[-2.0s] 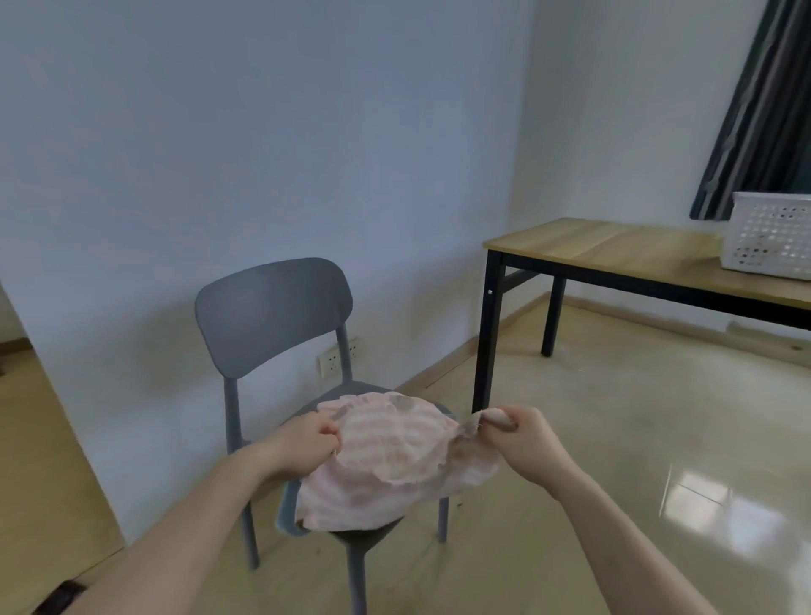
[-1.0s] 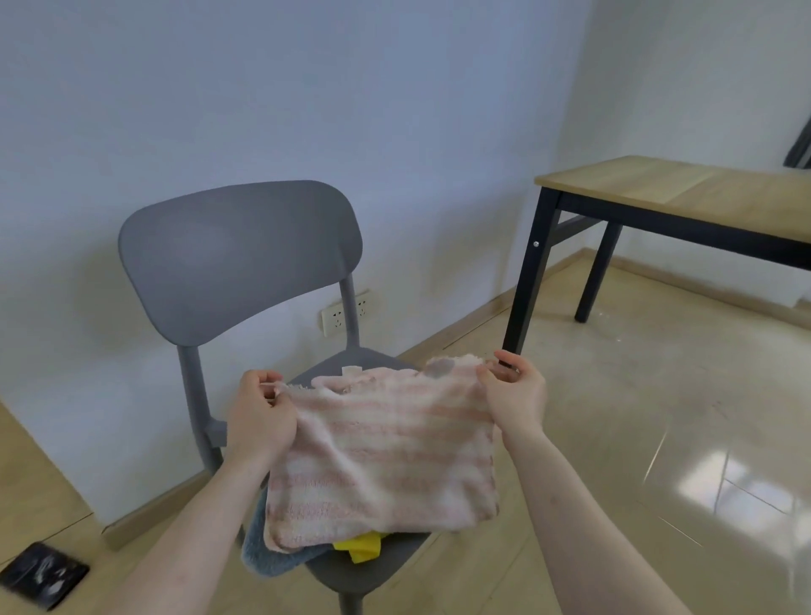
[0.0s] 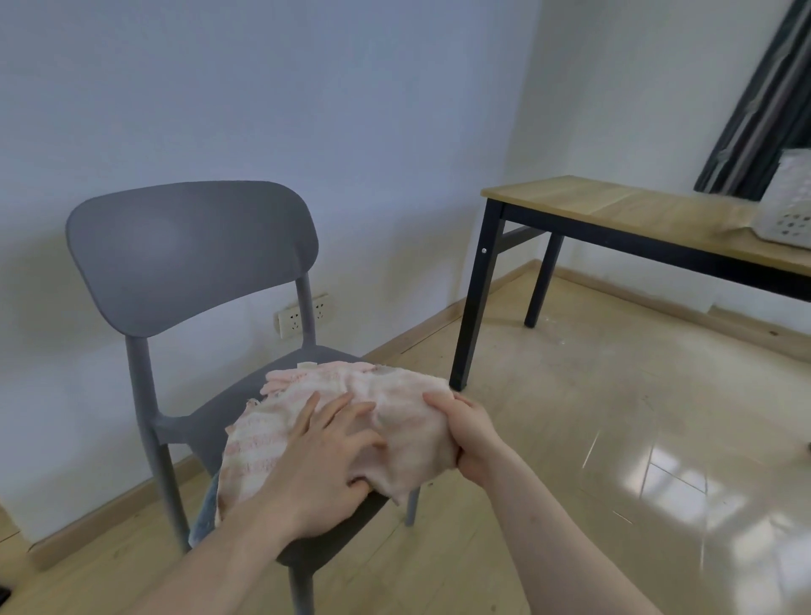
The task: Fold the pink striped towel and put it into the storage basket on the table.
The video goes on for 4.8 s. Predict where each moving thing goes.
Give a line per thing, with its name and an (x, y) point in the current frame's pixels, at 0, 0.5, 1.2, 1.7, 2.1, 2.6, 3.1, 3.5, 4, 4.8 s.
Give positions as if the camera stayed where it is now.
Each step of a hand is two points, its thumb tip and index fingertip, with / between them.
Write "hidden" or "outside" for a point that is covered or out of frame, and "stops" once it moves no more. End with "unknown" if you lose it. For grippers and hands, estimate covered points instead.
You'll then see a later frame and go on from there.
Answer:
pink and white striped towel: (355, 425) (372, 437) (300, 464) (291, 463) (304, 456) (305, 445) (338, 439) (349, 429) (339, 422) (337, 461)
left hand: (371, 470)/(393, 438) (370, 468)/(377, 427) (237, 440)/(268, 419) (242, 430)/(253, 423) (282, 405)/(252, 407) (277, 418)/(291, 394) (320, 399)/(340, 367) (331, 383)/(332, 385) (313, 382)/(323, 355) (296, 442)/(318, 438)
right hand: (423, 393)/(423, 395) (448, 401)/(450, 415) (311, 383)/(316, 363) (314, 418)/(308, 393) (352, 398)/(370, 386) (345, 400)/(333, 381) (368, 383)/(352, 361) (384, 371)/(374, 349) (376, 364)/(373, 363) (395, 450)/(382, 443)

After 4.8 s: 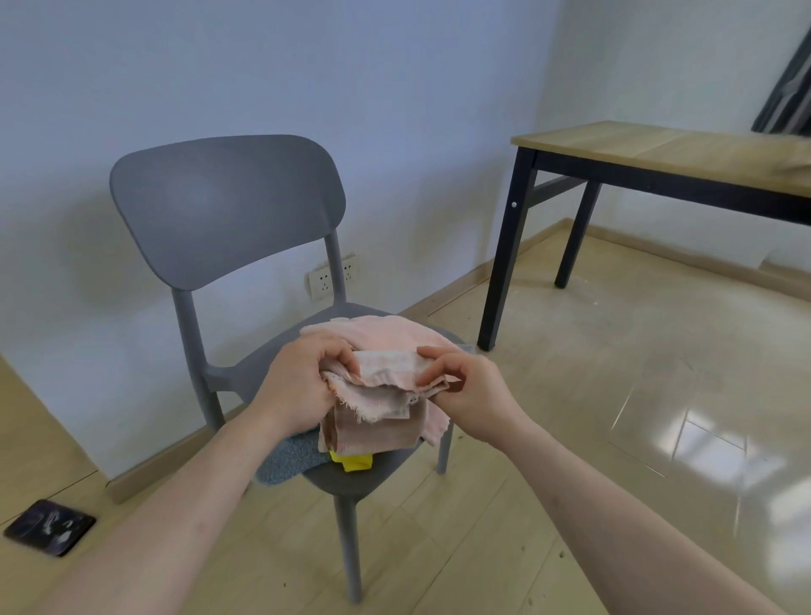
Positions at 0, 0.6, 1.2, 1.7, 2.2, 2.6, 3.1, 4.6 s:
pink and white striped towel: (375, 402) (380, 414) (378, 410) (395, 389) (375, 388) (421, 376) (658, 165) outside
left hand: (336, 384)/(356, 380) (365, 415)/(362, 428) (356, 411)/(357, 381) (386, 370)/(383, 370) (372, 360)/(363, 349) (407, 338)/(414, 345) (651, 130)/(647, 128) outside
right hand: (430, 394)/(417, 386) (412, 417)/(408, 411) (412, 400)/(413, 382) (419, 339)/(429, 326) (409, 360)/(409, 359) (449, 349)/(440, 346) (692, 135)/(663, 161) outside

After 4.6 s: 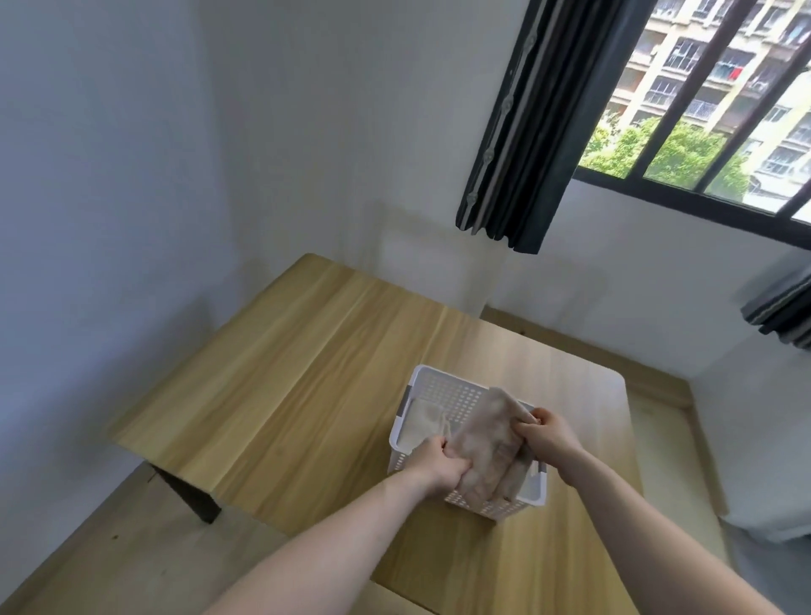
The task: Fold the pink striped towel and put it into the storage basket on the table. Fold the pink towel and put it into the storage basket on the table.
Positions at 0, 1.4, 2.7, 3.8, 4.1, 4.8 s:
pink and white striped towel: (490, 446) (471, 467) hidden hidden hidden hidden
left hand: (474, 458)/(465, 459) (398, 477)/(410, 469) outside outside outside outside
right hand: (515, 426)/(517, 427) (467, 443)/(453, 434) outside outside outside outside

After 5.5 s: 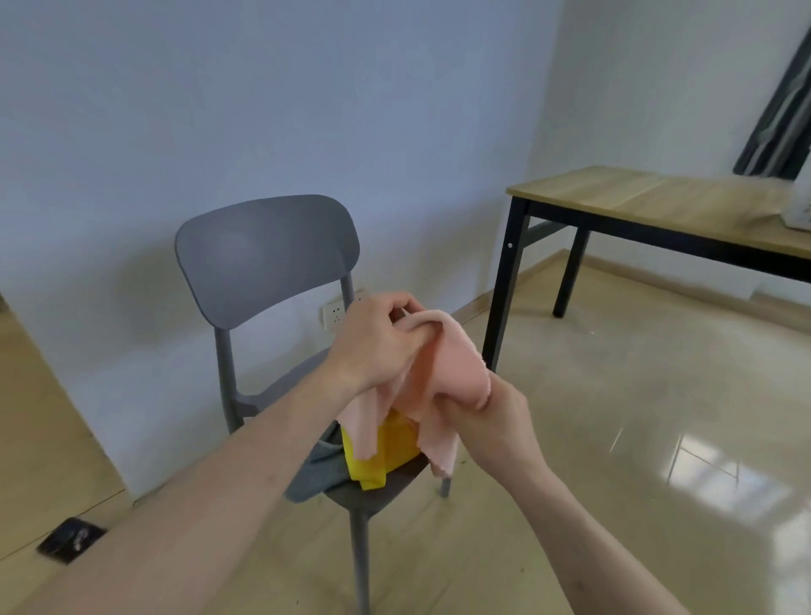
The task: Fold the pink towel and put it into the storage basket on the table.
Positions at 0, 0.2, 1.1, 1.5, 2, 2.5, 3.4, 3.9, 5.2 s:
plain pink towel: (424, 380) (416, 405) (431, 363) (411, 423) (409, 244) (387, 406) (384, 376) (382, 386) (401, 397)
left hand: (435, 317)/(430, 324) (405, 379)/(397, 363) (314, 275)/(323, 296) (319, 264)/(305, 292) (292, 180)/(268, 209) (323, 390)/(302, 419) (313, 329)/(312, 323) (342, 342)/(335, 325) (366, 400)/(373, 405)
right hand: (443, 395)/(448, 391) (483, 379)/(466, 381) (542, 283)/(524, 289) (533, 287)/(513, 284) (566, 220)/(538, 229) (504, 398)/(494, 417) (473, 341)/(478, 345) (468, 359)/(485, 350) (481, 392)/(481, 394)

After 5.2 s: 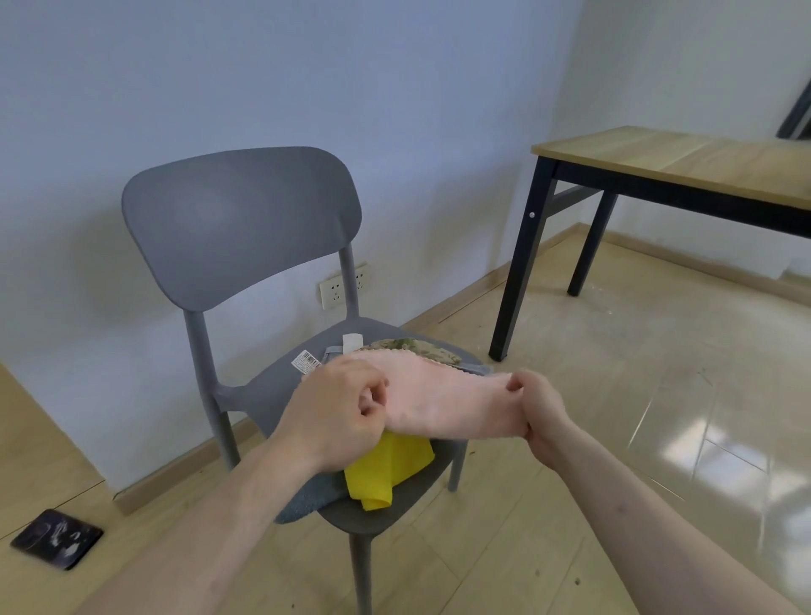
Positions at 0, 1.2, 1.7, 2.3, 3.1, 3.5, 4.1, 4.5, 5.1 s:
plain pink towel: (412, 397) (407, 402) (357, 404) (337, 413) (350, 409) (350, 408) (355, 409) (371, 408) (365, 411)
left hand: (370, 403)/(378, 410) (365, 398)/(370, 373) (300, 373)/(316, 357) (282, 368)/(298, 359) (325, 382)/(323, 385) (324, 383)/(308, 364) (322, 379)/(328, 380) (335, 369)/(337, 344) (350, 372)/(357, 364)
right hand: (507, 389)/(506, 391) (482, 355)/(482, 351) (384, 338)/(383, 324) (350, 372)/(345, 351) (400, 384)/(397, 373) (382, 357)/(395, 347) (400, 343)/(394, 363) (426, 364)/(419, 349) (425, 367)/(404, 355)

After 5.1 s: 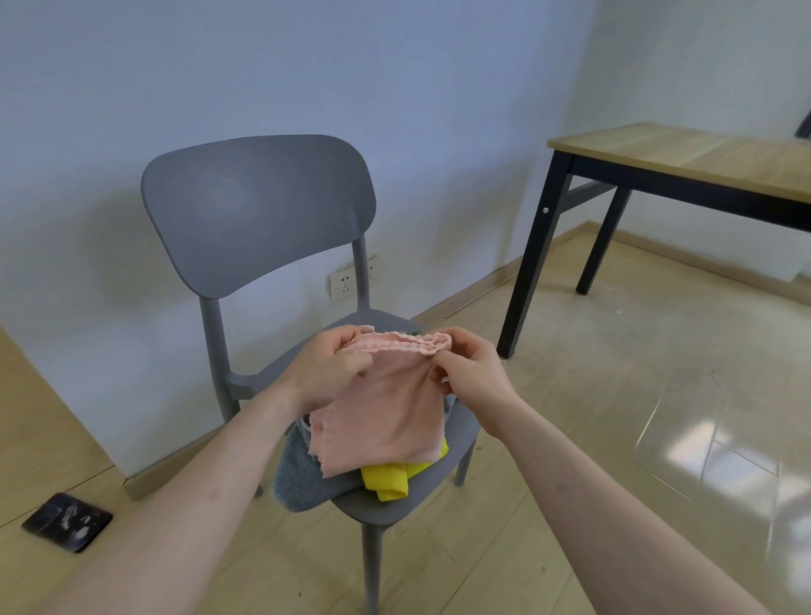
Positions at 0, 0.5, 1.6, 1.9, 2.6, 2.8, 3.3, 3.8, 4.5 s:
plain pink towel: (380, 402) (382, 410) (393, 427) (391, 433) (386, 434) (406, 417) (465, 388) (500, 338) outside
left hand: (366, 363)/(373, 355) (365, 378)/(364, 369) (340, 420)/(366, 418) (365, 452)/(372, 443) (356, 438)/(347, 421) (369, 413)/(356, 396) (426, 372)/(410, 347) (457, 336)/(446, 306) outside
right hand: (441, 360)/(420, 346) (443, 367)/(431, 357) (447, 422)/(434, 422) (443, 431)/(428, 434) (418, 426)/(440, 396) (444, 416)/(441, 388) (510, 395)/(509, 382) (549, 343)/(546, 332) outside

